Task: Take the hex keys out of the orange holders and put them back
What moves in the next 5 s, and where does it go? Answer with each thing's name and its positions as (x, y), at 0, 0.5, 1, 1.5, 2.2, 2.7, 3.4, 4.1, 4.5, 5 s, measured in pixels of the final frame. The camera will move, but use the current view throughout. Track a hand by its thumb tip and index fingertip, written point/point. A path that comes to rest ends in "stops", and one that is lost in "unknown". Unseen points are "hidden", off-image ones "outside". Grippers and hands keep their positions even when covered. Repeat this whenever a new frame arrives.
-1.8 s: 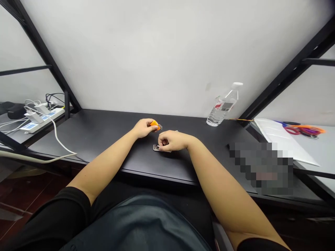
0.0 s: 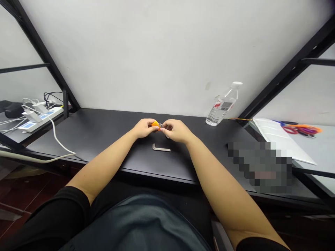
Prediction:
orange hex key holder: (155, 125) (155, 124) (156, 127) (157, 127) (157, 128) (157, 128) (155, 126) (157, 131) stops
long silver hex key: (161, 149) (161, 148) (161, 150) (166, 121) (163, 124) (162, 126) hidden hidden hidden hidden
largest silver hex key: (161, 150) (161, 150) (161, 150) (161, 150) (161, 150) (161, 150) (156, 149) (164, 122) stops
left hand: (160, 128)/(159, 129) (157, 126)/(157, 127) (159, 129)/(159, 130) (160, 129)/(159, 131) (161, 130)/(161, 132) (160, 130)/(159, 132) (159, 129)/(158, 130) (161, 133)/(160, 135) stops
right hand: (161, 129)/(163, 130) (160, 147)/(164, 144) (163, 155)/(165, 153) (169, 118)/(166, 118) (164, 121)/(162, 121) (162, 127)/(161, 130) (159, 154)/(159, 152) (169, 119)/(166, 117) (169, 119)/(166, 117) (166, 122)/(162, 118)

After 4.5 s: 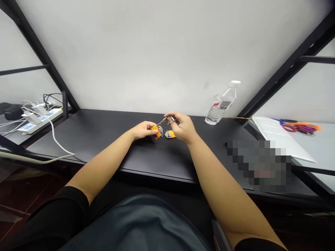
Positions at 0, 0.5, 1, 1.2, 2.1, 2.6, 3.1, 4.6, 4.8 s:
orange hex key holder: (157, 130) (157, 131) (156, 129) (156, 129) (153, 142) (151, 145) (150, 148) (143, 134) (143, 134)
bunch of silver hex keys: (160, 131) (160, 132) (160, 129) (159, 128) (153, 144) (150, 148) (150, 149) (142, 133) (142, 133)
left hand: (159, 132)/(160, 134) (160, 132)/(160, 135) (160, 131)/(160, 132) (160, 131)/(160, 132) (155, 134)/(153, 138) (154, 139)/(153, 139) (153, 140)/(151, 139) (139, 121)/(134, 117) (140, 122)/(135, 117)
right hand: (168, 118)/(164, 117) (165, 122)/(160, 118) (164, 123)/(163, 124) (161, 126)/(160, 129) (154, 137)/(163, 141) (154, 140)/(159, 145) (155, 142)/(162, 145) (162, 123)/(160, 119) (164, 126)/(160, 123)

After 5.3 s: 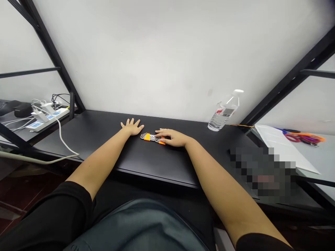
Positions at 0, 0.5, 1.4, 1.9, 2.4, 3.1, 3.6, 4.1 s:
orange hex key holder: (162, 142) (167, 143) (167, 141) (170, 134) (168, 131) (164, 129) stops
bunch of silver hex keys: (161, 141) (167, 145) (168, 143) (172, 130) (179, 128) (173, 137) stops
right hand: (160, 139)/(155, 136) (166, 133)/(168, 136) (170, 136)/(169, 138) (173, 120)/(176, 130) (180, 120)/(182, 131) (179, 137)/(170, 131) (173, 127)/(169, 129) (171, 127)/(172, 131)

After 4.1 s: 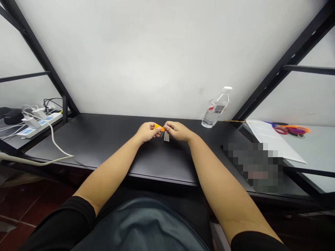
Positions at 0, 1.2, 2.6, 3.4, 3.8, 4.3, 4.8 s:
orange hex key holder: (142, 137) (142, 137) (143, 137) (151, 133) (148, 132) (142, 127) (145, 128)
orange hex key holder: (160, 128) (167, 157) stops
bunch of silver hex keys: (140, 137) (140, 137) (143, 138) (152, 131) (158, 124) (147, 148) (148, 148)
left hand: (162, 128)/(161, 130) (151, 128)/(150, 127) (146, 139)/(142, 134) (154, 131)/(153, 135) (152, 130)/(152, 133) (146, 125)/(146, 128) (148, 127)/(147, 129)
right hand: (165, 126)/(166, 131) (160, 136)/(169, 135) (160, 130)/(160, 128) (152, 124)/(155, 133) (162, 116)/(163, 127) (145, 139)/(153, 142) (150, 128)/(152, 132)

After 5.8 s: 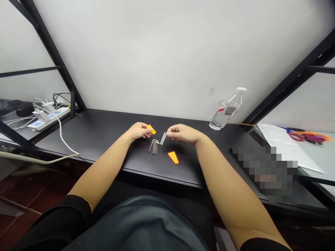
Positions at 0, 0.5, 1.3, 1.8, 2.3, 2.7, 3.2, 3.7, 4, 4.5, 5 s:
orange hex key holder: (173, 158) (173, 158) (173, 158) (173, 158) (173, 158) (173, 158) (173, 158) (173, 158) (172, 157) (155, 128) (155, 127)
bunch of silver hex keys: (173, 135) (173, 135) (173, 135) (173, 135) (175, 135) (177, 135) (168, 138) (166, 139) stops
bunch of small hex keys: (163, 138) (158, 149) hidden hidden hidden hidden hidden hidden hidden hidden hidden
tiny silver hex key: hidden hidden hidden hidden hidden hidden hidden hidden hidden (167, 138) (167, 126)
left hand: (154, 129)/(153, 131) (152, 128)/(151, 131) (147, 127)/(146, 130) (150, 128)/(147, 126) (151, 121)/(148, 123) (154, 127)/(151, 128) (156, 150)/(154, 143) (167, 151)/(166, 146) (174, 164)/(176, 159) (161, 130)/(160, 128) (160, 129)/(160, 127)
right hand: (166, 133)/(170, 137) (159, 142)/(167, 147) (159, 145)/(156, 143) (155, 150)/(157, 146) (158, 134)/(159, 133) (180, 135)/(180, 132) (172, 142)/(169, 138) (168, 140)/(168, 137) (172, 142)/(168, 139) (169, 142)/(170, 141) (167, 128)/(168, 128)

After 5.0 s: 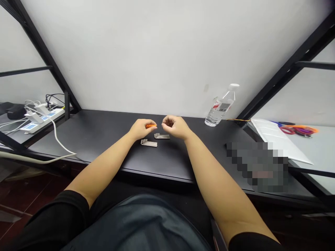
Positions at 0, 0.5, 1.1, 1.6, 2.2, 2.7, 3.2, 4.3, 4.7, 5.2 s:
small silver hex key: hidden hidden hidden hidden (162, 134) (159, 122) (157, 124) hidden hidden hidden
right hand: (163, 126)/(164, 126) (160, 124)/(161, 124) (158, 125)/(154, 124) (160, 138)/(163, 134) (162, 135)/(164, 135) (159, 121)/(159, 119) (158, 122)/(157, 121) (155, 131)/(153, 123) (160, 140)/(163, 138) (162, 139)/(164, 138)

